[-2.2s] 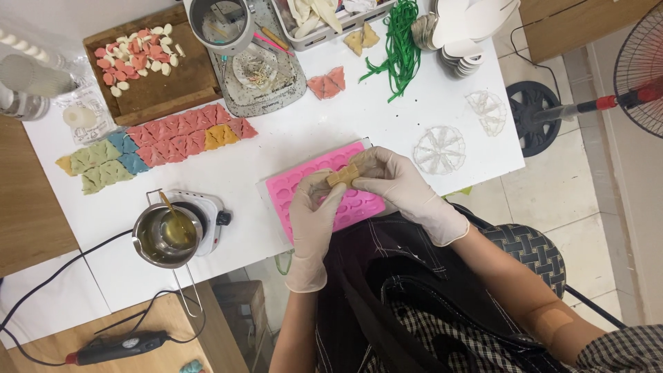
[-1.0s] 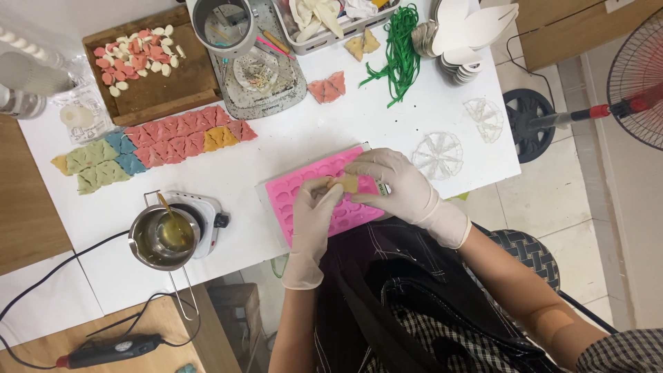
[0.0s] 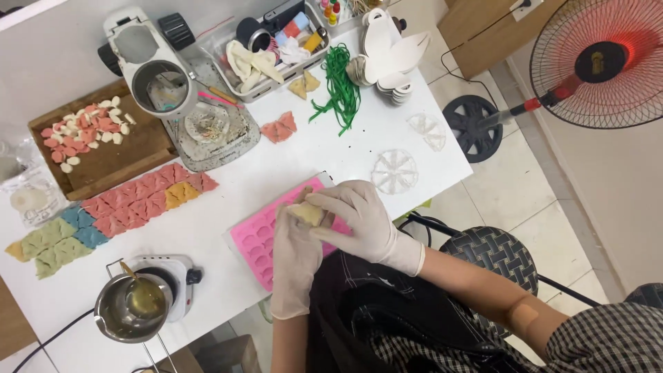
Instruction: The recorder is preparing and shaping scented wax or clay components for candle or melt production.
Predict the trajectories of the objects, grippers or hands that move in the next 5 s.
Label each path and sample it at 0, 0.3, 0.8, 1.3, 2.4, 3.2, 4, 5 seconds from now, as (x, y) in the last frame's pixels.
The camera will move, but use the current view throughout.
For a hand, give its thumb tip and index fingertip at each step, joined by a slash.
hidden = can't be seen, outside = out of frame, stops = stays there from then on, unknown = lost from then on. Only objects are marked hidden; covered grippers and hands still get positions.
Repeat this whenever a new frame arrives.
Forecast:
yellow triangular wax piece: (307, 213) (311, 197) (317, 178) (309, 179) (333, 215) (350, 207) (339, 209) (238, 246)
clear triangular plastic mold: (314, 217) (316, 197) (327, 184) (322, 183) (425, 162) (421, 158) (423, 150) (431, 146)
left hand: (284, 204)/(306, 190) (290, 201)/(311, 190) (316, 201)/(324, 199) (318, 196)/(319, 193) (314, 208)/(309, 195) (315, 205)/(319, 196) (303, 205)/(312, 196) (260, 233)/(253, 211)
right hand: (314, 227)/(312, 193) (326, 213)/(322, 182) (342, 184)/(331, 181) (336, 185)/(323, 176) (441, 156)/(423, 162) (433, 157)/(423, 161) (432, 151)/(427, 156) (266, 236)/(249, 220)

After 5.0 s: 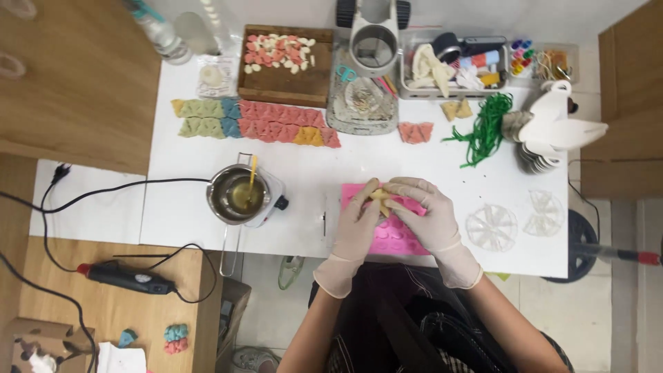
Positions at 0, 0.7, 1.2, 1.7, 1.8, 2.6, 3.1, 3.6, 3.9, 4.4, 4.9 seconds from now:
yellow triangular wax piece: (381, 199) (255, 169) (170, 126) (182, 128) (185, 127) (182, 119) stops
yellow triangular wax piece: (450, 110) (450, 110) (450, 110) (450, 110) (450, 110) (450, 110) (450, 110) (450, 110) (456, 107) (465, 129) (462, 170)
clear triangular plastic mold: hidden hidden hidden hidden hidden hidden hidden hidden (456, 107) (465, 130) (463, 171)
left hand: (376, 203)/(375, 183) (260, 173)/(266, 157) (174, 130)/(168, 130) (189, 124)/(184, 122) (189, 125)/(182, 122) (178, 123)/(175, 122) (225, 79)/(211, 47) (388, 202)/(385, 175) (391, 229)/(382, 207) (433, 196)/(417, 171) (453, 184)/(442, 156)
right hand: (391, 206)/(387, 186) (315, 178)/(313, 152) (371, 177)/(370, 160) (382, 184)/(380, 171) (383, 184)/(381, 170) (394, 180)/(394, 169) (432, 176)/(439, 164) (458, 135)/(474, 107) (451, 121)/(465, 98) (465, 149)/(478, 112) (468, 203)/(486, 151)

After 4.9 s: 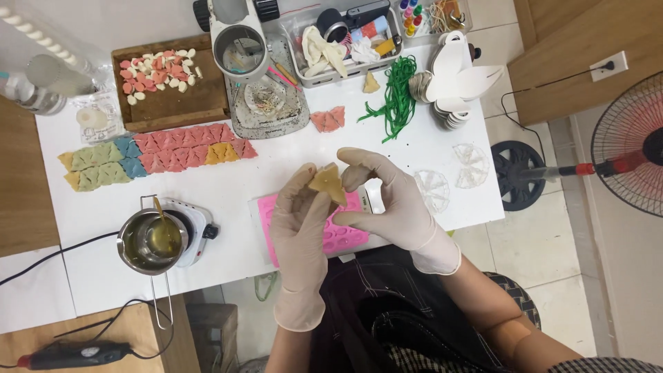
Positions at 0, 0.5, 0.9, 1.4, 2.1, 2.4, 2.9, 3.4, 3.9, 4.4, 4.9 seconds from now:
yellow triangular wax piece: (328, 182) (322, 185) (321, 179) (326, 172) (331, 169) (330, 171) (337, 177) (335, 176) (335, 176) (332, 175) (341, 199)
clear triangular plastic mold: (329, 183) (323, 187) (321, 181) (326, 174) (331, 171) (332, 173) (338, 180) (336, 178) (335, 179) (333, 178) (343, 199)
left hand: (326, 198)/(311, 170) (320, 202)/(304, 176) (321, 188)/(310, 169) (321, 180)/(314, 165) (324, 175)/(315, 157) (323, 175)/(313, 157) (325, 178)/(325, 167) (320, 181)/(324, 173) (320, 180)/(329, 174) (310, 179)/(323, 170) (324, 186)/(342, 181)
right hand: (339, 218)/(340, 161) (340, 197)/(328, 187) (329, 187)/(324, 183) (330, 182)/(333, 177) (343, 174)/(340, 173) (353, 164)/(334, 178) (346, 171)/(335, 169) (344, 176)/(337, 172) (347, 171)/(343, 167) (338, 186)/(339, 167) (339, 218)/(332, 176)

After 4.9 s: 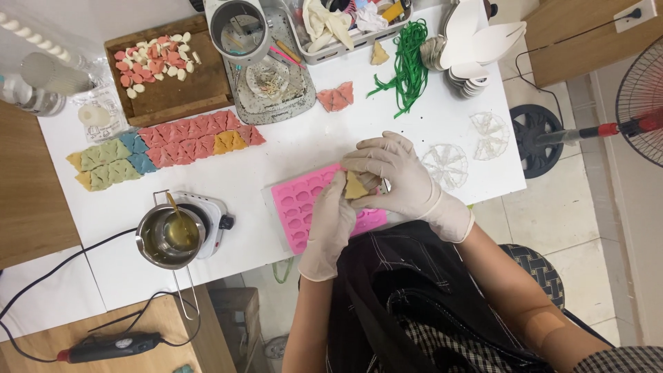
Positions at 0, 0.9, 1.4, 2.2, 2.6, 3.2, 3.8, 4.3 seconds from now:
yellow triangular wax piece: (354, 186) (353, 192) (363, 184) (348, 177) (348, 179) (345, 185) (343, 146) (343, 149)
clear triangular plastic mold: (356, 186) (355, 192) (364, 186) (351, 178) (349, 180) (346, 187) (342, 157) (344, 158)
left hand: (336, 172)/(354, 167) (337, 174)/(353, 168) (343, 182)/(353, 167) (348, 190)/(345, 177) (348, 192)/(345, 182) (336, 185)/(339, 175) (321, 170)/(333, 172) (335, 168)/(327, 158)
right hand: (354, 207)/(344, 163) (357, 212)/(356, 174) (363, 212)/(362, 170) (360, 185)/(358, 175) (357, 188)/(357, 181) (351, 212)/(341, 169) (360, 149)/(335, 150) (363, 146)/(335, 148)

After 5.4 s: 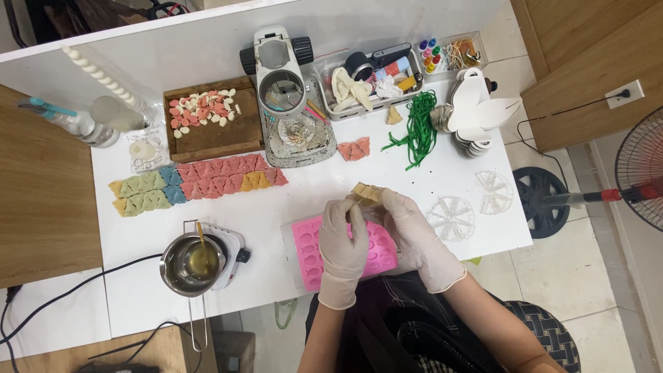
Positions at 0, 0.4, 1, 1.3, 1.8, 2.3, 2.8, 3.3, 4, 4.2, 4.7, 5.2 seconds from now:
yellow triangular wax piece: (368, 192) (364, 192) (358, 199) (354, 212) (408, 227) (417, 229) (414, 225) (418, 225) (416, 226) (413, 227) (369, 211) (225, 256)
clear triangular plastic mold: (368, 201) (367, 200) (380, 178) (389, 181) (454, 208) (494, 205) (481, 194) (484, 203) (486, 203) (486, 201) (490, 194) (490, 194)
left hand: (357, 208)/(355, 201) (359, 207)/(353, 195) (350, 212)/(347, 204) (341, 223)/(342, 219) (368, 230)/(359, 210) (369, 230)/(362, 213) (364, 229)/(359, 213) (365, 227)/(360, 211) (363, 228)/(357, 213) (361, 229)/(355, 215) (335, 217)/(346, 203) (258, 252)/(240, 234)
right hand: (388, 194)/(361, 191) (380, 191)/(366, 198) (400, 172)/(379, 179) (421, 168)/(386, 176) (478, 199)/(448, 204) (500, 210)/(503, 204) (484, 198)/(490, 201) (496, 206)/(503, 211) (484, 218)/(486, 208) (486, 217)/(488, 206) (454, 202)/(451, 184) (333, 241)/(319, 212)

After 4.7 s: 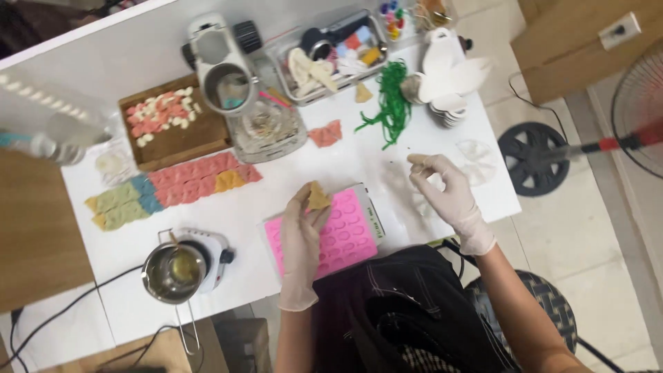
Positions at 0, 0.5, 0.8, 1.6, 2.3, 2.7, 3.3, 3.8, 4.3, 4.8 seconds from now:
yellow triangular wax piece: (317, 197) (177, 252) (66, 268) (101, 215) (95, 214) stops
yellow triangular wax piece: (363, 93) (363, 93) (363, 93) (363, 93) (363, 93) (363, 93) (369, 89) (350, 196) (345, 211) (339, 211)
left hand: (294, 202)/(309, 186) (220, 243)/(201, 227) (117, 253)/(101, 244) (127, 209)/(120, 212) (103, 221)/(113, 227) (59, 226)/(36, 224) (307, 240)/(291, 226) (332, 208)/(335, 196) (335, 216)/(336, 204) (328, 214)/(334, 203)
right hand: (416, 177)/(413, 158) (287, 229)/(270, 200) (282, 226)/(267, 201) (299, 208)/(294, 192) (325, 188)/(326, 171) (371, 129)/(383, 105) (361, 102)/(379, 91) (349, 210)/(361, 185) (355, 215)/(349, 201) (350, 214)/(350, 200)

